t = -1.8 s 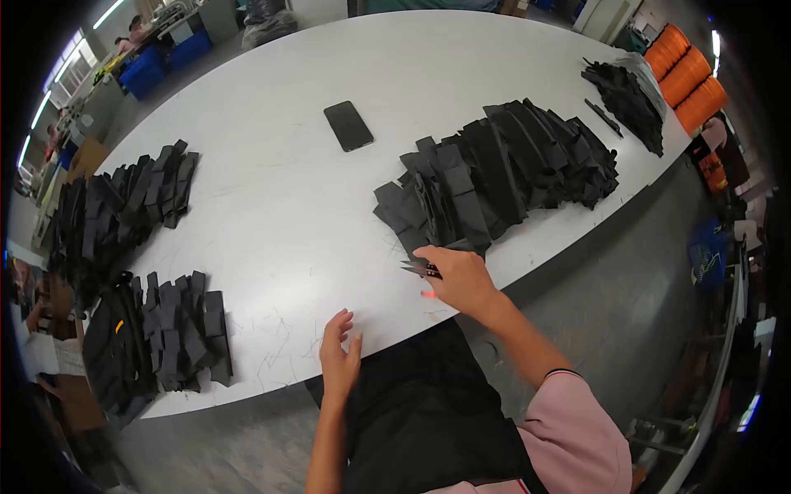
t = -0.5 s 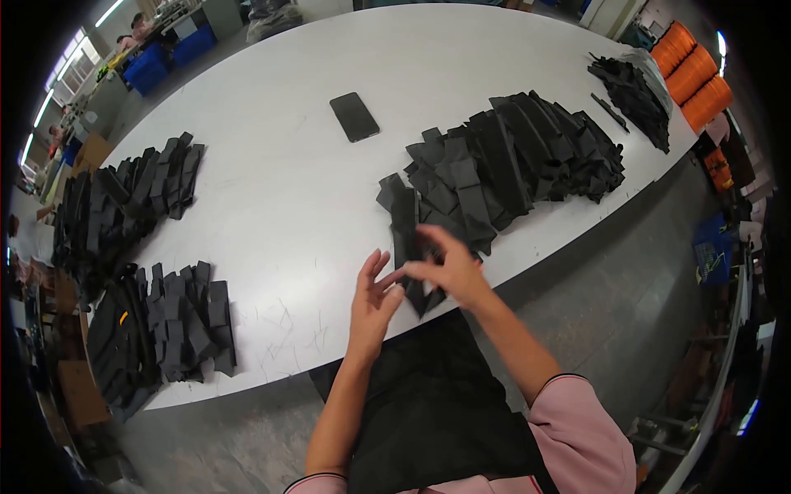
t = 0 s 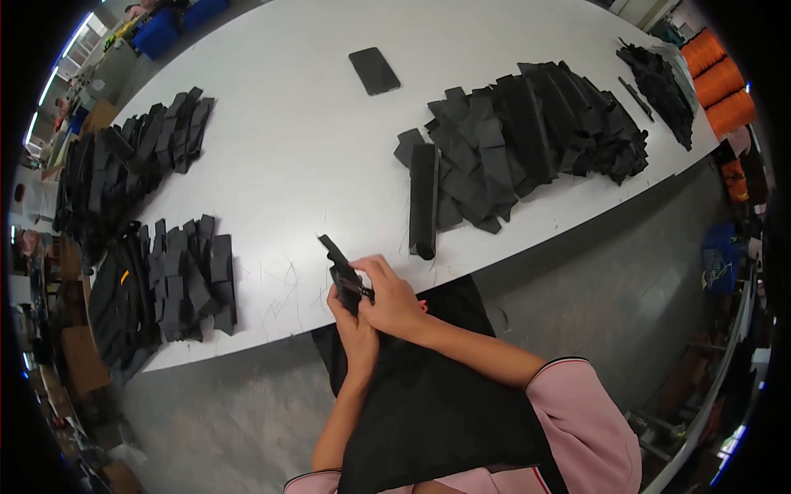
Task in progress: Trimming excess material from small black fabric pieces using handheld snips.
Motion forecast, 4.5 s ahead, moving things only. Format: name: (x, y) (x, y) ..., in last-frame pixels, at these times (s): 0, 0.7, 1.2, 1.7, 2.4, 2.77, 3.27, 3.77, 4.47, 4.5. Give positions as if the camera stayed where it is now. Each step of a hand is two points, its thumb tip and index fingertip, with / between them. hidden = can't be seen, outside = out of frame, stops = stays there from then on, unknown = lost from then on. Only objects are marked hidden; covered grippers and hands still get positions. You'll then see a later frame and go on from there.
thread snips with orange cord: (365, 293) (386, 288) (361, 309) (371, 305) (361, 313) (367, 312) (361, 319) (364, 321) (368, 328) (367, 328)
black fabric strip with loop: (344, 274) (358, 314) (352, 317) (357, 318) (356, 319) (356, 320) (357, 329) (359, 333) (361, 340) (361, 340)
left hand: (361, 301)/(341, 279) (322, 293)/(350, 299) (318, 294)/(347, 309) (328, 297)/(346, 318) (325, 295)/(343, 320) (325, 295)/(343, 318) (329, 295)/(355, 305) (335, 296)/(360, 309) (344, 298)/(363, 318) (345, 297)/(363, 318)
right hand: (362, 297)/(354, 271) (374, 320)/(363, 297) (376, 314)/(353, 295) (376, 315)/(361, 296) (376, 320)/(358, 305) (373, 316)/(360, 300) (377, 317)/(363, 308) (377, 321)/(363, 311) (380, 324)/(365, 318) (379, 326)/(365, 319)

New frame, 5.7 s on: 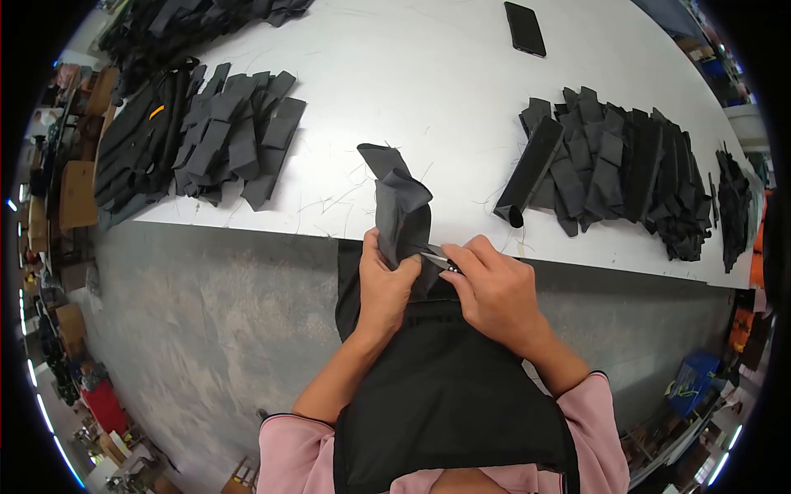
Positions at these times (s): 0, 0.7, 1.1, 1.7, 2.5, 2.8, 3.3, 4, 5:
thread snips with orange cord: (444, 262) (442, 260) (449, 257) (448, 255) (447, 253) (456, 232) (432, 270) (422, 285) (409, 256)
black fabric strip with loop: (402, 220) (406, 218) (408, 218) (411, 218) (397, 218) (377, 229) (371, 215) (373, 218) (374, 207)
left hand: (417, 254)/(402, 225) (418, 255)/(401, 226) (420, 255)/(399, 224) (422, 257)/(406, 225) (413, 252)/(399, 220) (393, 232)/(389, 214) (351, 213)/(394, 204) (344, 212)/(384, 196) (362, 228)/(393, 209)
right hand: (450, 277)/(452, 251) (449, 272)/(447, 253) (452, 269)/(452, 249) (452, 267)/(451, 248) (450, 262)/(447, 244) (452, 242)/(451, 217) (427, 275)/(432, 258) (426, 289)/(424, 271) (418, 264)/(415, 246)

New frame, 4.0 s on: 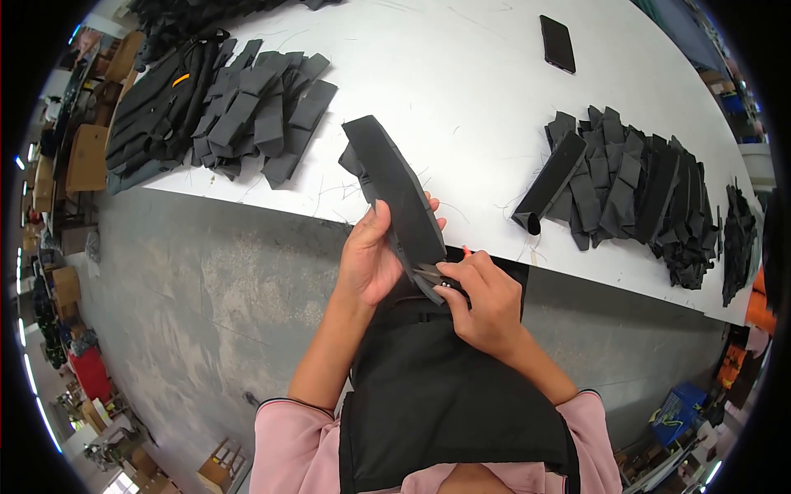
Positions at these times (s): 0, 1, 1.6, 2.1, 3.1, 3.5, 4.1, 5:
thread snips with orange cord: (441, 279) (432, 249) (472, 248) (467, 250) (416, 271) (435, 272) (480, 231) (478, 232)
black fabric strip with loop: (399, 207) (402, 197) (415, 211) (417, 208) (413, 223) (418, 217) (427, 236) (429, 242)
left hand: (372, 198)/(412, 187) (389, 215)/(419, 200) (389, 211)/(423, 206) (400, 214)/(428, 207) (416, 230)/(416, 251) (392, 216)/(435, 224) (417, 218)/(441, 225) (428, 228)/(444, 237)
right hand: (444, 284)/(446, 266) (439, 258)/(440, 240) (468, 256)/(476, 238) (463, 256)/(469, 243) (419, 274)/(425, 259) (415, 269)/(425, 241) (478, 237)/(484, 212) (478, 239)/(479, 215)

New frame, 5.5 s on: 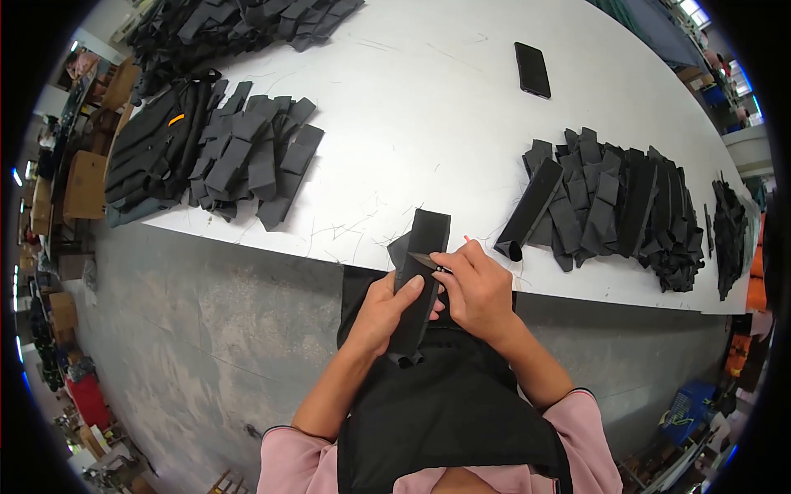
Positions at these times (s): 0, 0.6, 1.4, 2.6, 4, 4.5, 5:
thread snips with orange cord: (433, 264) (470, 245) (473, 252) (464, 215) (452, 269) (446, 297) (444, 270)
black fabric strip with loop: (417, 282) (418, 277) (424, 277) (433, 275) (422, 255) (424, 273) (420, 283)
left hand: (420, 276)/(431, 279) (415, 256)/(426, 234) (426, 270)/(439, 249) (436, 274)/(439, 250) (424, 274)/(410, 246) (427, 276)/(424, 274) (423, 287)/(429, 278)
right hand: (447, 271)/(440, 258) (464, 249)/(469, 237) (459, 254)/(464, 244) (443, 227)/(445, 227) (450, 276)/(456, 256) (440, 298)/(438, 285) (438, 277)/(440, 259)

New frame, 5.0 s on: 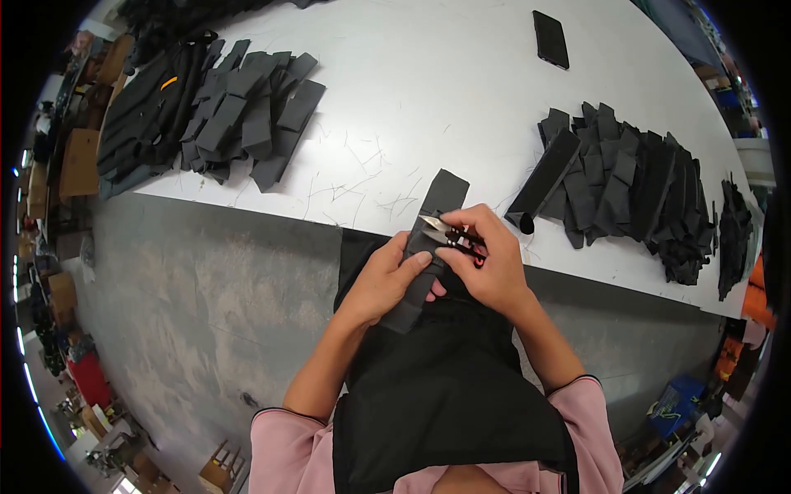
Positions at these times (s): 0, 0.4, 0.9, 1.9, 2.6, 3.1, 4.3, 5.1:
thread snips with orange cord: (452, 236) (441, 251) (464, 257) (470, 235) (465, 232) (468, 233) (463, 226) (412, 147)
black fabric strip with loop: (424, 249) (431, 233) (415, 234) (414, 239) (419, 242) (421, 243) (432, 229) (375, 208)
left hand: (428, 254)/(435, 244) (426, 252)/(427, 243) (409, 231)/(423, 222) (421, 240)/(425, 225) (424, 247)/(428, 232) (426, 250)/(431, 234) (433, 252)/(433, 229) (379, 247)/(367, 220)
right hand: (446, 244)/(448, 224) (446, 264)/(448, 245) (460, 259)/(463, 247) (466, 241)/(475, 223) (463, 237)/(469, 221) (470, 240)/(474, 223) (462, 232)/(462, 216) (392, 151)/(388, 148)

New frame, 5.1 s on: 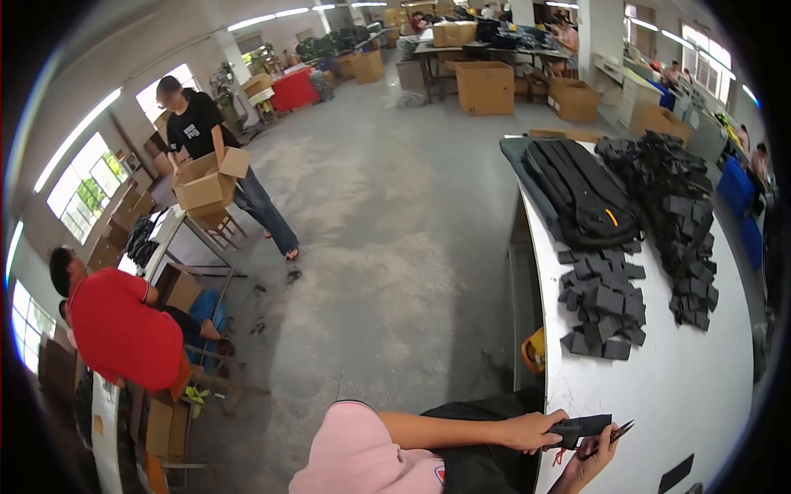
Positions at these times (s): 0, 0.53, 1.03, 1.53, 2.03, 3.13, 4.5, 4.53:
thread snips with orange cord: (614, 436) (610, 423) (609, 421) (580, 436) (548, 449) (542, 447) (535, 444) (535, 444)
black fabric strip with loop: (577, 429) (579, 408) (577, 409) (537, 368) (555, 377) (553, 386) (564, 384) (563, 384)
left hand: (558, 439)/(567, 425) (561, 420)/(565, 403) (557, 418)/(559, 401) (544, 354)/(547, 361) (557, 359)/(565, 381) (558, 364)/(567, 384) (568, 367)/(570, 378) (567, 368)/(570, 378)
right hand: (611, 426)/(611, 423) (616, 418)/(613, 414) (615, 418)/(608, 417) (539, 428)/(532, 426) (540, 448)/(558, 439) (535, 447)/(550, 440) (529, 447)/(542, 443) (529, 447)/(542, 442)

